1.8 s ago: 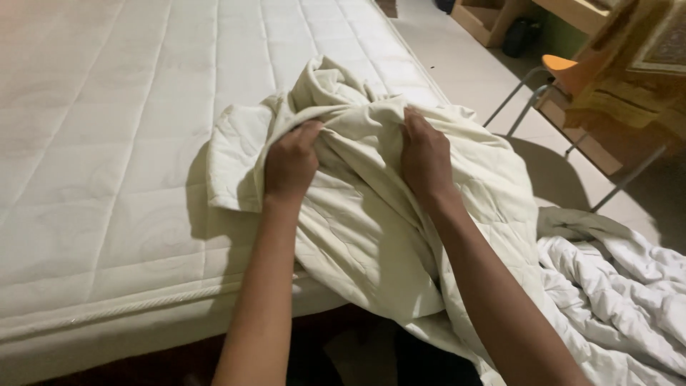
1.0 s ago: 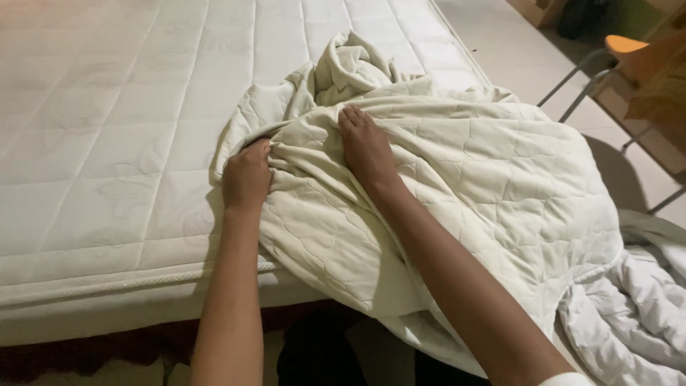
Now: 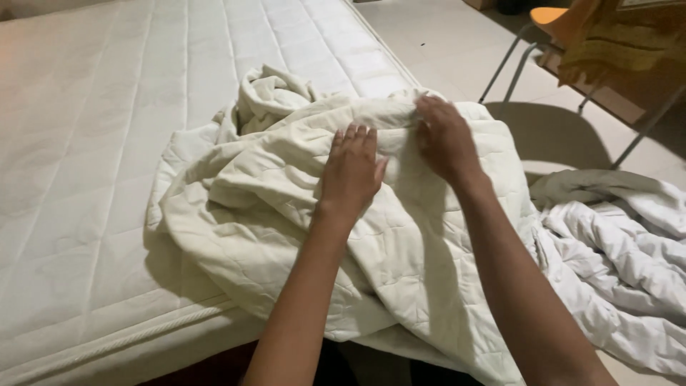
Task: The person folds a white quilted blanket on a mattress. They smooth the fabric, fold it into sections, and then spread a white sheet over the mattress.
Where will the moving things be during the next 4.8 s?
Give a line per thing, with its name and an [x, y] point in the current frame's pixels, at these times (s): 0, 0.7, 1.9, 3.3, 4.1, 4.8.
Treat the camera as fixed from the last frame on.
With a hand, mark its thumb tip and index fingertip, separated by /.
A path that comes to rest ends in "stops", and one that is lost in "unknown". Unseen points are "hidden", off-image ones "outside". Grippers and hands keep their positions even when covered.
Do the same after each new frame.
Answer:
white quilted blanket: [348, 209] [351, 208] [334, 204] [353, 210] [351, 203] [346, 187]
left hand: [385, 156]/[368, 125] [398, 160]/[390, 143] [201, 178]/[202, 170] [390, 172]/[373, 130] [375, 153]/[366, 134] [215, 175]/[210, 161]
right hand: [421, 123]/[414, 106] [438, 145]/[440, 132] [243, 152]/[243, 140] [407, 160]/[424, 129] [412, 144]/[411, 127] [255, 153]/[251, 135]

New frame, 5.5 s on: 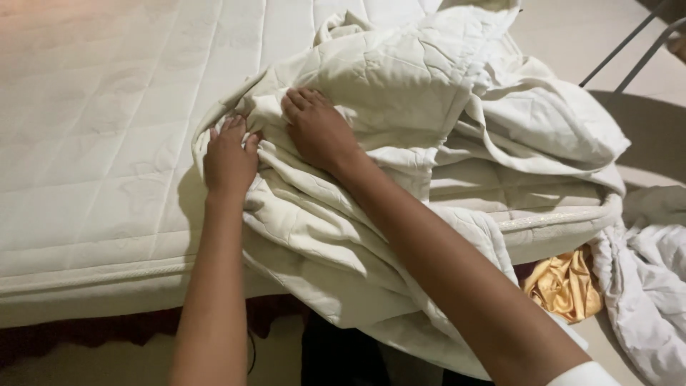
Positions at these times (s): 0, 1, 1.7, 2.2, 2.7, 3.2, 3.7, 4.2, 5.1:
white quilted blanket: [391, 166] [375, 172] [407, 165] [341, 170] [320, 167] [332, 151] [364, 167] stops
left hand: [255, 134]/[242, 116] [438, 134]/[432, 95] [396, 109]/[393, 82] [275, 107]/[262, 92] [253, 110]/[241, 96] [276, 103]/[255, 80] [325, 58]/[300, 27] outside unknown
right hand: [290, 121]/[286, 98] [460, 126]/[481, 93] [425, 97]/[434, 73] unknown

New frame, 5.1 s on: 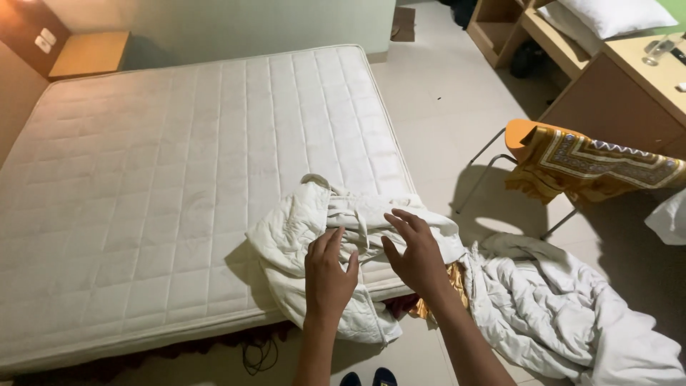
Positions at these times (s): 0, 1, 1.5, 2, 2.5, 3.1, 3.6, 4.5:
white quilted blanket: [343, 247] [343, 247] [343, 247] [343, 247] [343, 247] [334, 248] [336, 250] [321, 213]
left hand: [355, 252]/[341, 226] [339, 209]/[327, 188] [342, 184]/[334, 168] [349, 217]/[345, 205] [348, 229]/[344, 218] [343, 230]/[343, 217] [339, 227]/[343, 219] [271, 168]/[271, 162]
right hand: [384, 240]/[387, 213] [371, 195]/[370, 174] [370, 172]/[370, 155] [372, 211]/[371, 199] [371, 228]/[371, 216] [373, 230]/[368, 219] [372, 223]/[368, 216] [298, 151]/[292, 145]

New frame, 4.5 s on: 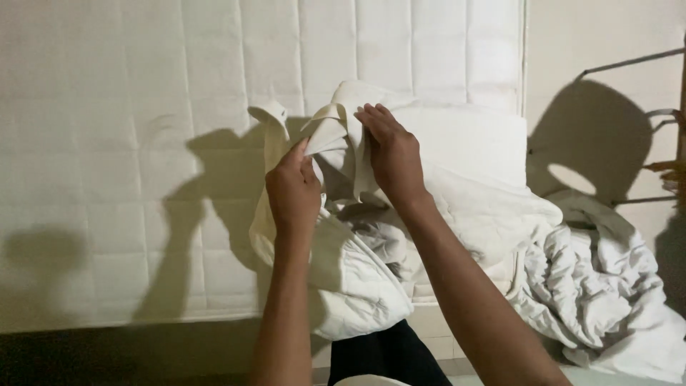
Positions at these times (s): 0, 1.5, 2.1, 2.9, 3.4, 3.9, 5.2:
white quilted blanket: [375, 204] [341, 224] [378, 207] stops
left hand: [309, 159]/[307, 141] [162, 247]/[139, 237] [340, 202]/[321, 174] outside outside outside outside
right hand: [370, 130]/[360, 112] [185, 216]/[173, 200] [394, 206]/[394, 177] outside outside outside outside

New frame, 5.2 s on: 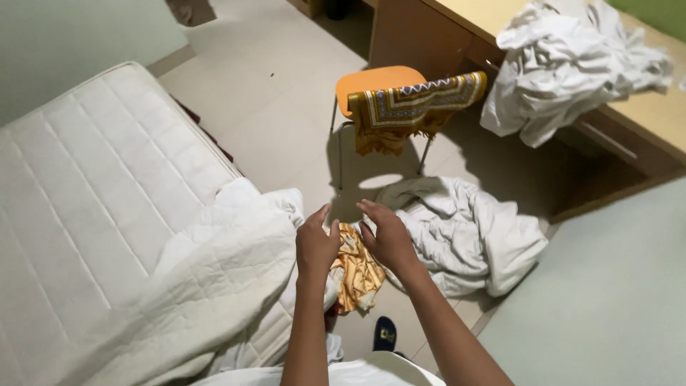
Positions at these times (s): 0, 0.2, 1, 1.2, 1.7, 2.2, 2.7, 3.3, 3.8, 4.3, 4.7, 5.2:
left hand: [336, 222]/[327, 205] [343, 218]/[332, 202] [327, 212]/[313, 194] [324, 207]/[309, 189] [326, 185]/[309, 170] [308, 184]/[290, 173] [270, 184]/[253, 175] [239, 192]/[223, 184] [211, 186]/[195, 184] [195, 143]/[178, 145] [195, 121]/[179, 124] [189, 96]/[171, 98]
right hand: [361, 226]/[359, 204] [371, 221]/[368, 197] [350, 211]/[345, 187] [345, 204]/[342, 179] [345, 174]/[339, 150] [324, 166]/[314, 148] [281, 170]/[268, 154] [241, 185]/[225, 171] [212, 175]/[193, 166] [196, 123]/[177, 119] [195, 101]/[175, 96] [191, 80]/[170, 74]

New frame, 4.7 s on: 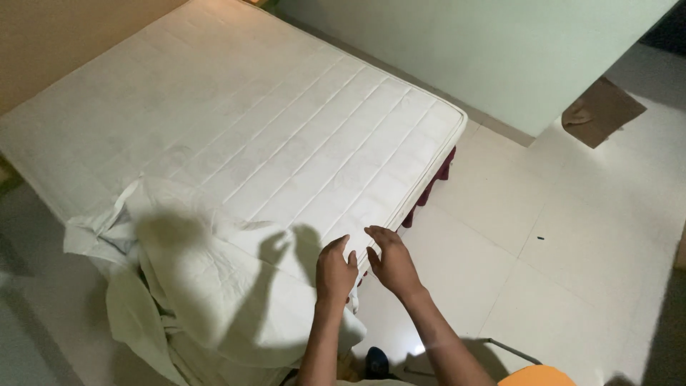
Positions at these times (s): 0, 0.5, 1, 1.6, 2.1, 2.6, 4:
left hand: [353, 253]/[346, 236] [377, 241]/[370, 222] [352, 201]/[344, 187] [268, 190]/[254, 181] [261, 208]/[242, 207] [285, 244]/[266, 247] [331, 266]/[312, 277]
right hand: [371, 250]/[368, 229] [393, 240]/[392, 217] [367, 199]/[365, 181] [282, 172]/[271, 158] [266, 186]/[249, 176] [274, 217]/[255, 214] [318, 265]/[306, 265]

